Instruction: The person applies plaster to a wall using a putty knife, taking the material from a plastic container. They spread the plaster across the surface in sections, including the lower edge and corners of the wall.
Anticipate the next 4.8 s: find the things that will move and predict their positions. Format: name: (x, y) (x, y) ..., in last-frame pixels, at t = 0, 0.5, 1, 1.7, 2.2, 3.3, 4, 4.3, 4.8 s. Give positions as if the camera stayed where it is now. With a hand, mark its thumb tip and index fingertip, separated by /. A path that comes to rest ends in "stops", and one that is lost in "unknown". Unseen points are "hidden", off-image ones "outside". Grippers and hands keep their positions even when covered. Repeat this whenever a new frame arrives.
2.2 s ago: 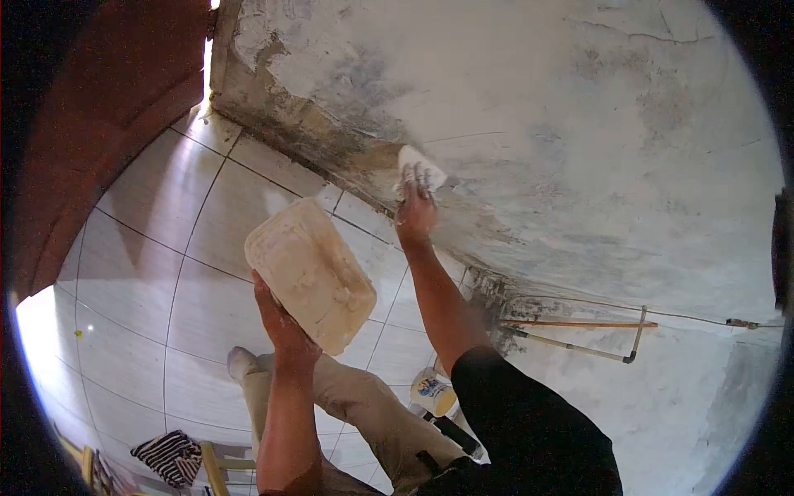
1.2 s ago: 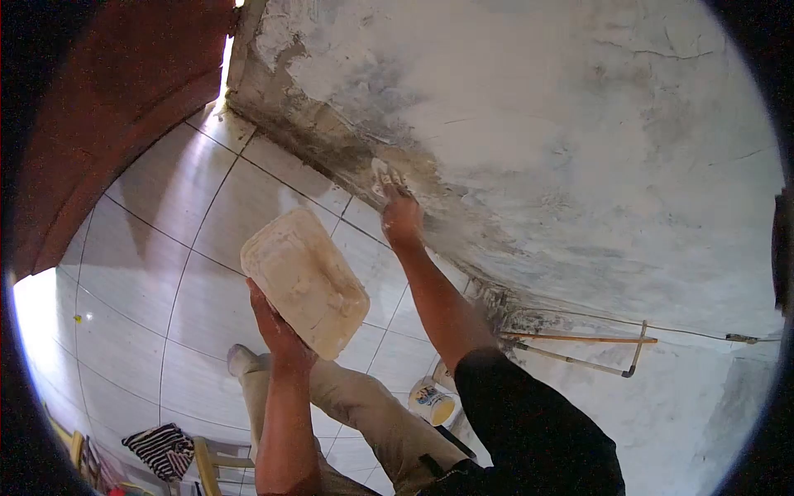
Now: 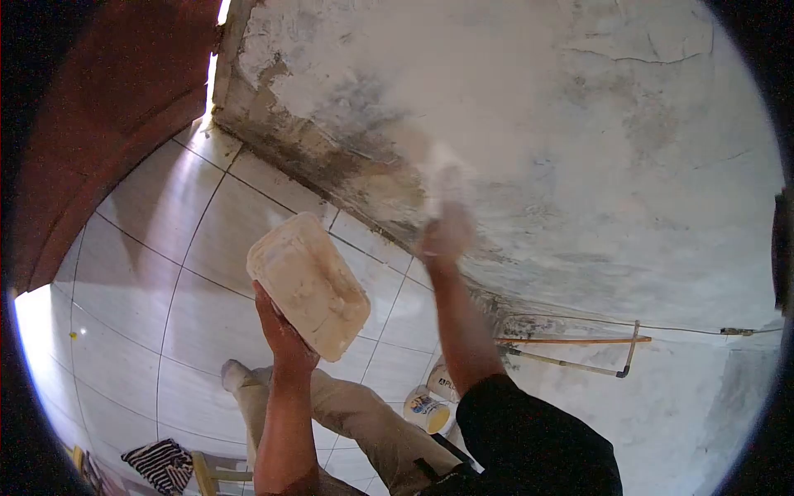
white plastic plaster container: (309, 284) (310, 287) (311, 289) (301, 283) (296, 288) outside hidden hidden hidden
plaster-covered putty knife: (444, 174) (498, 153) (361, 211) (390, 134) (375, 181) (518, 280) hidden hidden hidden
right hand: (432, 217)/(440, 196) (490, 174)/(498, 149) (370, 238)/(365, 207) (389, 164)/(389, 128) (373, 211)/(367, 187) (527, 302)/(527, 285) unknown

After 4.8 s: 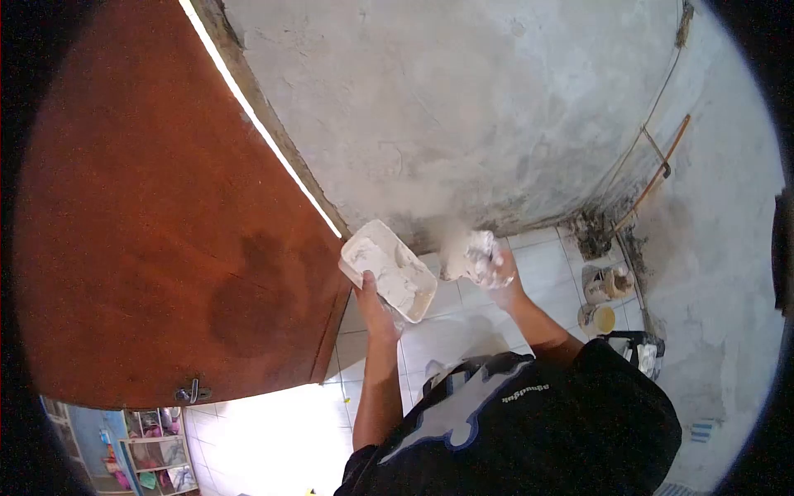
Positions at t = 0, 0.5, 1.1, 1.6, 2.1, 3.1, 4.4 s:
white plastic plaster container: (388, 270) (395, 269) (429, 290) (409, 288) (384, 288) (363, 278) (360, 292)
plaster-covered putty knife: (463, 252) (456, 272) (461, 259) (449, 267) (441, 255) (404, 272) (381, 272)
left hand: (361, 275)/(372, 261) (381, 277)/(379, 265) (410, 283)/(415, 273) (385, 282)/(407, 277) (363, 280)/(378, 278) (352, 279)/(358, 272) (345, 286)/(355, 287)
right hand: (475, 261)/(467, 258) (460, 273)/(458, 270) (469, 266)/(468, 259) (464, 274)/(455, 260) (450, 273)/(447, 256) (414, 278)/(411, 274) (382, 275)/(386, 271)

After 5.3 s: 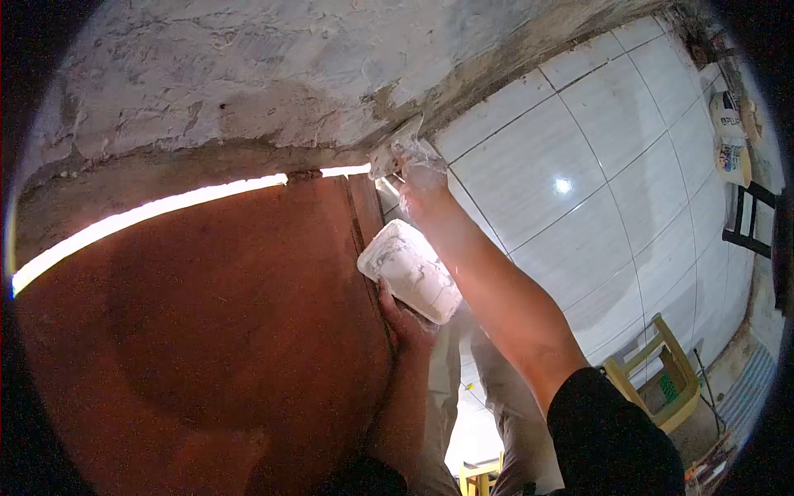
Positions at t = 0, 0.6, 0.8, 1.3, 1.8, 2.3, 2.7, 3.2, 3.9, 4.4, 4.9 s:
white plastic plaster container: (411, 272) (410, 269) (407, 270) (409, 269) (414, 268) (413, 268) (413, 268) (413, 267) (413, 263) (415, 263) (427, 261)
plaster-covered putty knife: (399, 150) (411, 159) (404, 157) (395, 158) (420, 168) (399, 139) (421, 165) (401, 155) (468, 130) (410, 147) (508, 262)
right hand: (396, 143)/(402, 136) (413, 174)/(412, 162) (406, 165)/(414, 151) (397, 159)/(401, 150) (420, 187)/(421, 166) (410, 129)/(407, 127) (443, 158)/(437, 157) (421, 166)/(426, 153) (488, 133)/(481, 127) (434, 156)/(435, 143) (517, 273)/(525, 247)

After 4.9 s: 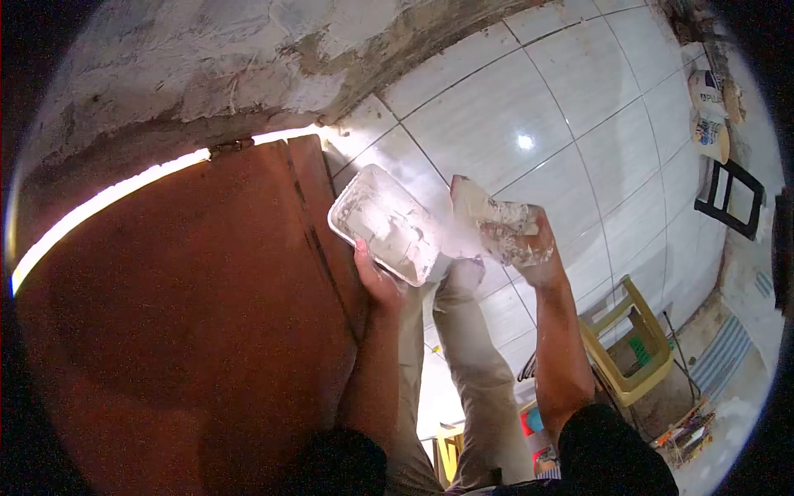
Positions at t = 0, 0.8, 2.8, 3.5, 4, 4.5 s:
white plastic plaster container: (386, 224) (431, 225) (358, 203) (362, 208) stops
plaster-covered putty knife: (480, 223) (486, 222) (364, 113) (360, 97) (373, 100) (394, 106)
left hand: (360, 244)/(370, 216) (428, 241)/(412, 213) (336, 206)/(348, 191) (342, 210)/(352, 197) stops
right hand: (490, 236)/(498, 206) (501, 225)/(496, 229) (373, 113)/(370, 109) (380, 94)/(375, 86) (378, 107)/(374, 103) (404, 103)/(396, 100)

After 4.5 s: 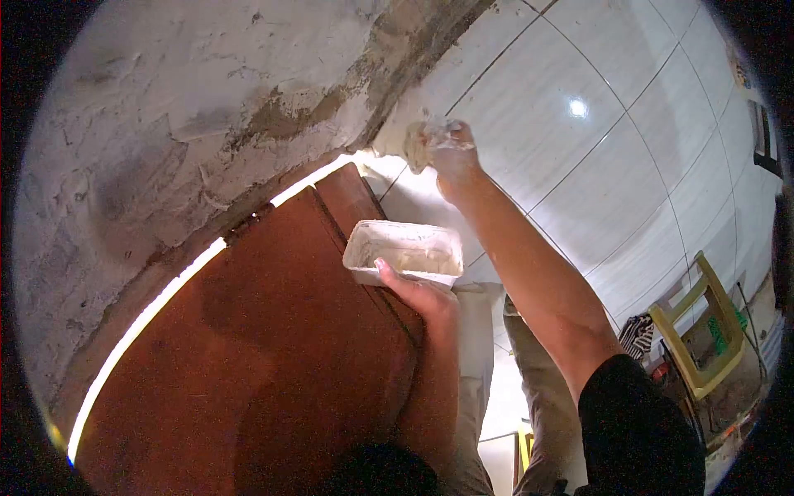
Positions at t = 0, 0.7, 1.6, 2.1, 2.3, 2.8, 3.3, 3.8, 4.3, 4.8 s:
white plastic plaster container: (403, 253) (403, 248) (490, 246) (488, 252) (490, 256) (497, 262) (490, 265) (494, 261) (504, 267) (502, 277)
plaster-covered putty knife: (408, 131) (378, 131) (554, 251) (531, 257) (538, 264) (556, 288) (539, 312) (554, 292) (538, 271) (510, 292)
left hand: (379, 267)/(388, 239) (378, 265)/(390, 232) (454, 260)/(475, 230) (449, 266)/(474, 235) (467, 273)/(481, 239) (475, 285)/(482, 244) (444, 295)/(472, 246) (450, 288)/(477, 246) (479, 287)/(491, 248) (451, 276)/(493, 246)
right hand: (419, 126)/(409, 123) (390, 160)/(385, 135) (573, 252)/(576, 224) (546, 257)/(543, 238) (543, 272)/(540, 256) (569, 299)/(562, 293) (545, 322)/(548, 315) (564, 305)/(567, 295) (549, 284)/(551, 276) (520, 303)/(524, 284)

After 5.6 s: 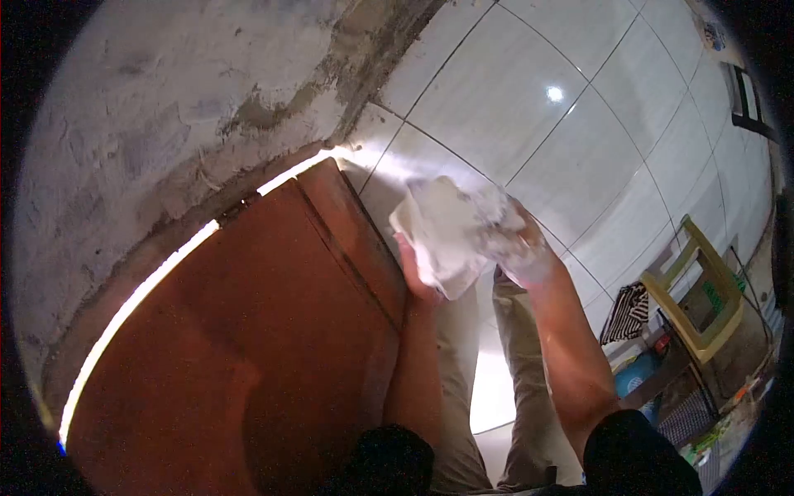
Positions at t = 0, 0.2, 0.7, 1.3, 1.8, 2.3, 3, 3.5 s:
white plastic plaster container: (434, 242) (389, 225) (379, 223) (380, 251) (319, 274) (313, 284) (333, 287) (317, 281)
plaster-covered putty knife: (457, 218) (385, 133) (255, 170) (321, 95) (330, 133) (285, 197) (196, 211) (362, 137)
left hand: (400, 235)/(428, 215) (353, 233)/(366, 202) (330, 226)/(355, 183) (349, 280)/(360, 238) (272, 294)/(291, 246) (275, 301)/(296, 259) (302, 315)/(296, 277) (267, 298)/(287, 252)
right hand: (488, 226)/(471, 209) (396, 157)/(390, 144) (272, 213)/(283, 187) (307, 116)/(311, 79) (318, 154)/(326, 116) (284, 219)/(286, 206) (220, 244)/(211, 202) (360, 160)/(355, 152)

